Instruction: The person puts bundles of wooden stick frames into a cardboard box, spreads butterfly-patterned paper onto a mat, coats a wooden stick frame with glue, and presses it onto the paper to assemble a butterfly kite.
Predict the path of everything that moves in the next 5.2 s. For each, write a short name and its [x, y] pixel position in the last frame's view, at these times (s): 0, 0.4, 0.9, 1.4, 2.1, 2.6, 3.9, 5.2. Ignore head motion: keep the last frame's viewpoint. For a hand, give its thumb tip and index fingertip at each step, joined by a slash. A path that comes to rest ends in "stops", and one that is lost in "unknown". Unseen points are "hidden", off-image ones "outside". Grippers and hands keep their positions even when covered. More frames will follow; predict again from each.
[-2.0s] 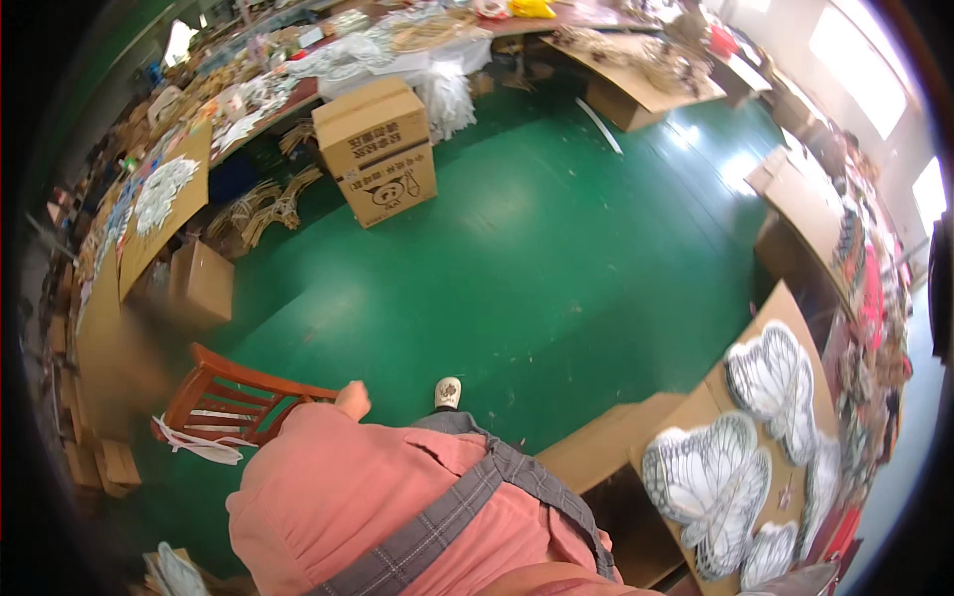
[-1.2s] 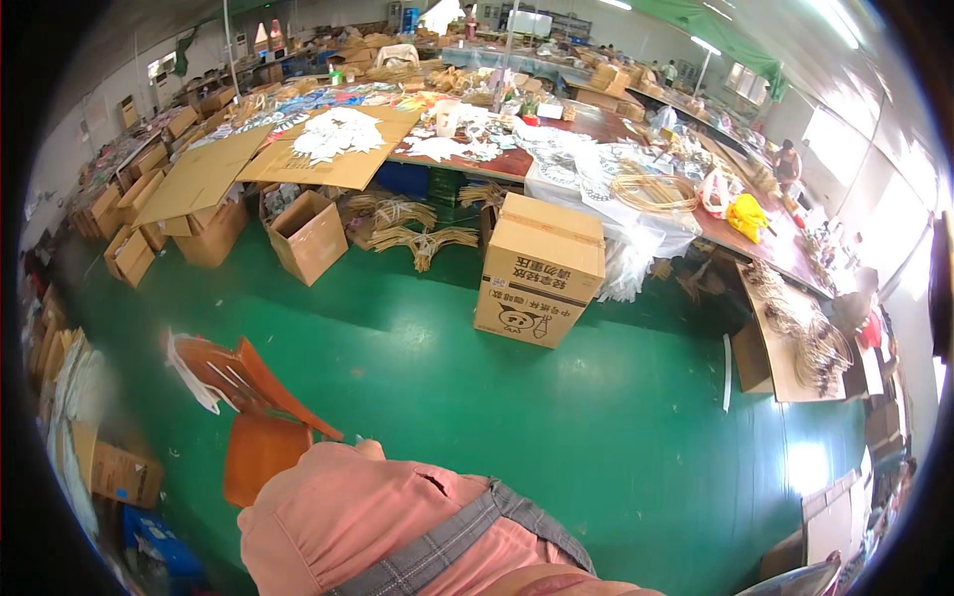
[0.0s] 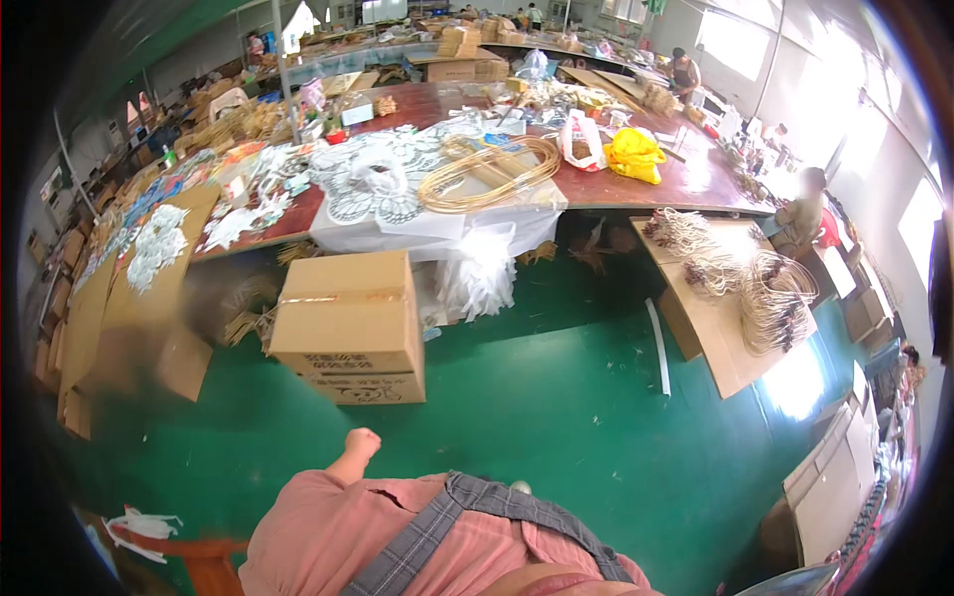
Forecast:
left hand: [376, 446]/[377, 442] [424, 437]/[423, 435] [410, 418]/[408, 418] [478, 347]/[475, 342] [493, 342]/[486, 336] [516, 321]/[514, 316] [601, 278]/[600, 269] [559, 278]/[557, 281]
right hand: [609, 556]/[614, 557] [639, 508]/[643, 507] [632, 424]/[636, 427] [628, 429]/[631, 431] [660, 417]/[663, 422] [605, 399]/[607, 403] [608, 277]/[604, 281] [614, 287]/[605, 293]

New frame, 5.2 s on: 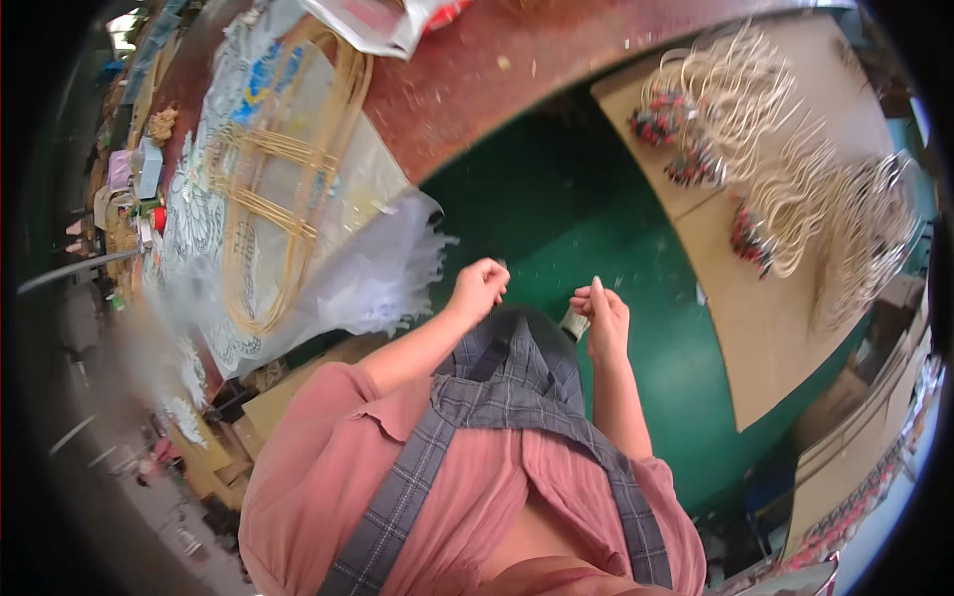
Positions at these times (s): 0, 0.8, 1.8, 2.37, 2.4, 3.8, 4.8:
large tied bundle of wooden stick frames: hidden [454, 107] [443, 102] [447, 103] [449, 105] [399, 128] [408, 128]
small tied bundle of wooden stick frames: hidden [430, 136] [430, 136] [430, 136] [430, 136] [548, 170] [548, 168]
left hand: [505, 275]/[505, 280] [438, 151]/[420, 143] [424, 101]/[411, 80] [423, 101]/[419, 90] [424, 101]/[421, 90] [377, 143]/[359, 108] [394, 139]/[374, 122]
right hand: [596, 283]/[582, 294] [599, 312]/[594, 315] [640, 277]/[643, 280] [630, 287]/[634, 291] [630, 287]/[633, 291] [554, 191]/[574, 166] [561, 185]/[569, 163]

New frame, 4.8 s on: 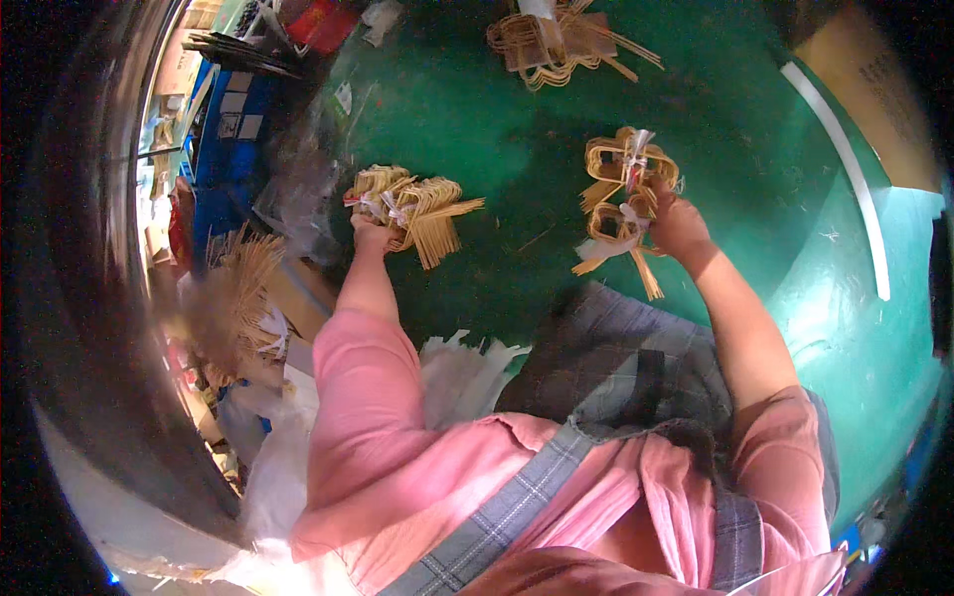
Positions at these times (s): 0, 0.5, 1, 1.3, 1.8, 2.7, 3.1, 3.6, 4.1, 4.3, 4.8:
large tied bundle of wooden stick frames: [411, 210] [491, 238] [510, 238] [512, 237] [629, 333] [712, 323] [846, 388] [802, 510] [814, 552] [778, 595] outside
small tied bundle of wooden stick frames: [628, 201] [671, 216] [663, 219] [691, 182] [802, 326] [790, 535] [677, 529] [576, 528] [551, 523] [548, 505] [559, 523]
left hand: [401, 231]/[369, 218] [464, 250]/[440, 232] [487, 253]/[475, 227] [496, 244]/[472, 232] [619, 376]/[588, 354] [655, 373]/[663, 356] [803, 387]/[808, 390] [802, 514]/[801, 511] [820, 560]/[828, 549] outside/[790, 595] outside
right hand: [656, 221]/[654, 182] [694, 243]/[695, 216] [690, 233]/[692, 219] [715, 187]/[716, 161] [815, 301]/[828, 261] [835, 396]/[842, 385] [656, 541]/[659, 538] [558, 550]/[557, 545] [545, 557]/[544, 552] [545, 538]/[545, 532] [555, 556]/[553, 551]

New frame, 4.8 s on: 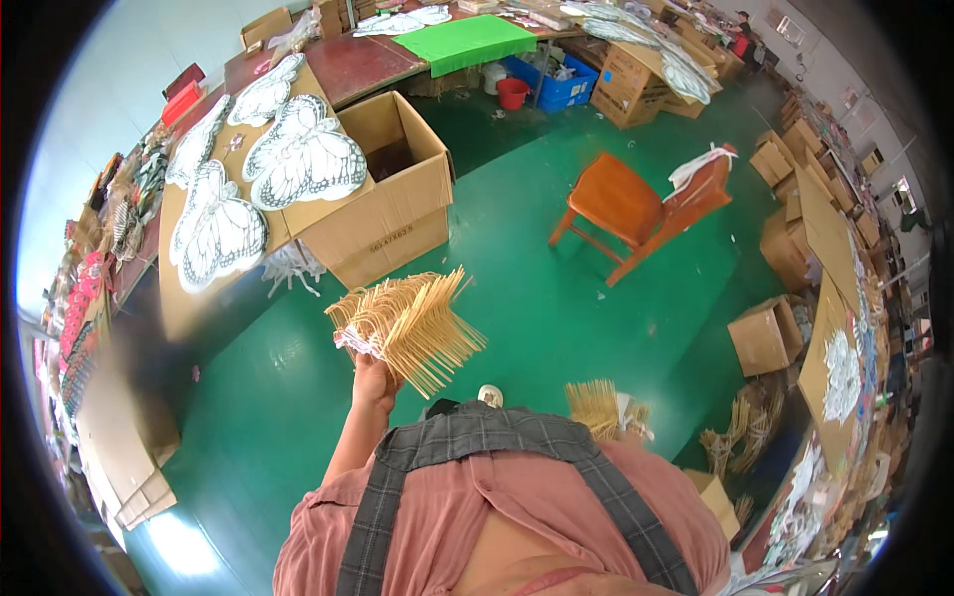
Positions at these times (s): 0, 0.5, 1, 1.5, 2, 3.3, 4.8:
large tied bundle of wooden stick frames: [405, 328] [412, 212] [427, 147] [426, 161] [435, 205] [418, 269] hidden
small tied bundle of wooden stick frames: [607, 413] [566, 253] [587, 200] [572, 123] [568, 124] [566, 104] [436, 150]
left hand: [393, 351]/[381, 333] [395, 228]/[378, 215] [416, 165]/[398, 156] [425, 181]/[410, 172] [436, 220]/[419, 221] [402, 282]/[400, 304] [448, 198]/[441, 193]
right hand: [612, 436]/[613, 434] [592, 294]/[595, 288] [617, 244]/[618, 240] [605, 145]/[604, 140] [605, 138]/[605, 136] [591, 112]/[585, 109] [447, 152]/[438, 163]

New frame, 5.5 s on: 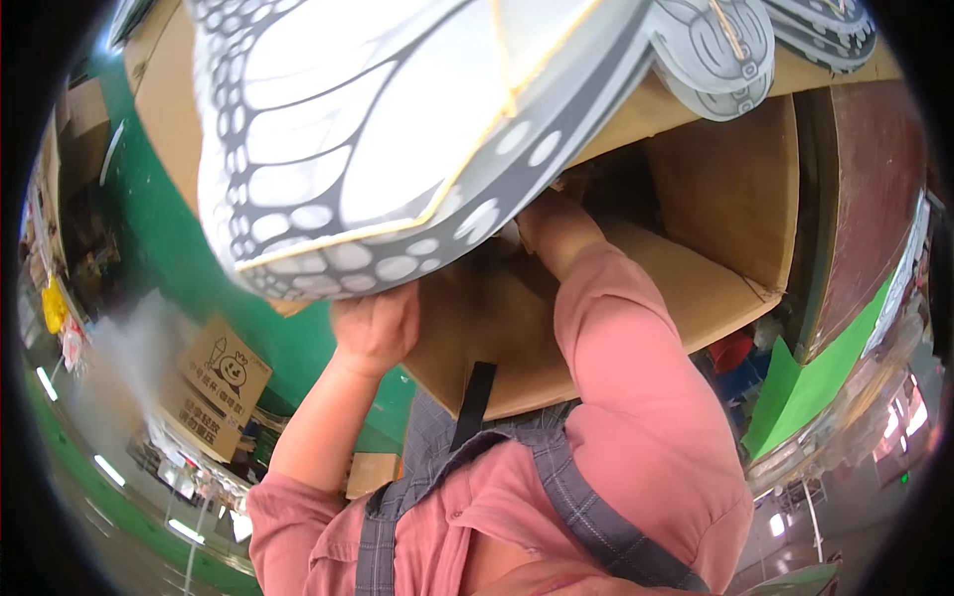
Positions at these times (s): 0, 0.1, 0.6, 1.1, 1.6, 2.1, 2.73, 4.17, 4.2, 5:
small tied bundle of wooden stick frames: [514, 226] [520, 206] [497, 169] [474, 168] [493, 174] [493, 174] hidden hidden hidden hidden
left hand: [398, 286]/[409, 287] [389, 293]/[397, 284] [372, 289]/[376, 289] [369, 290]/[371, 288] [420, 234]/[406, 240] [339, 254]/[342, 255] [294, 158]/[321, 146] [282, 131]/[282, 125] [286, 134]/[285, 129] [284, 324]/[288, 327]
right hand: [490, 188]/[476, 170] [481, 192]/[469, 177] [452, 197]/[444, 185] [457, 199]/[450, 182] [501, 177]/[502, 166] outside [652, 38]/[642, 37] [633, 69]/[623, 64] [641, 81]/[630, 75] [533, 120]/[550, 129]

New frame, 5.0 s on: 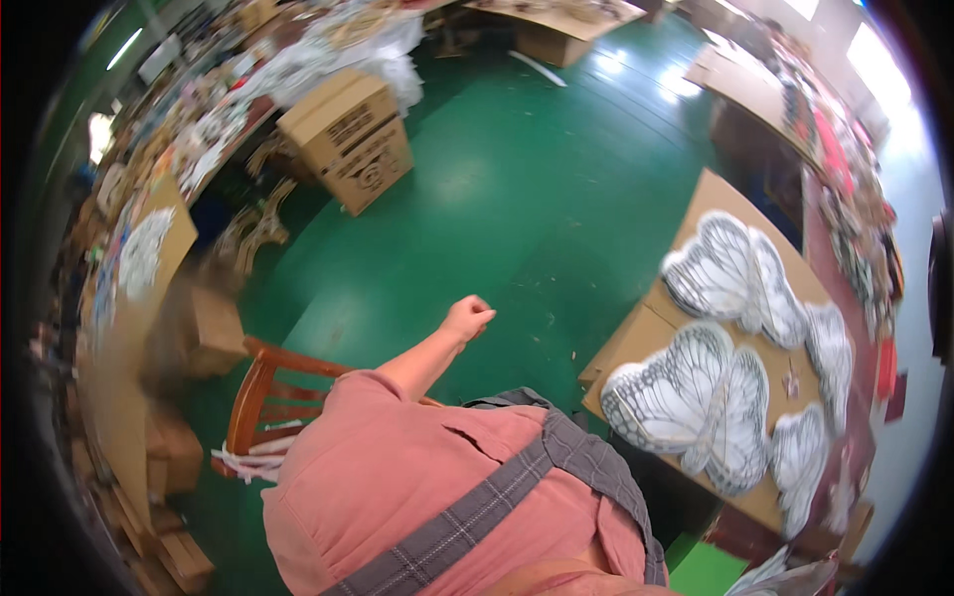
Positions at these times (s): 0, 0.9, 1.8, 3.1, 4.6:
left hand: [493, 312]/[487, 314] [243, 515]/[240, 474] [823, 531]/[792, 539] [696, 503]/[698, 496] unknown
right hand: [606, 410]/[603, 420] [628, 449]/[629, 458] [443, 528]/[428, 530] outside [683, 583]/[678, 586]

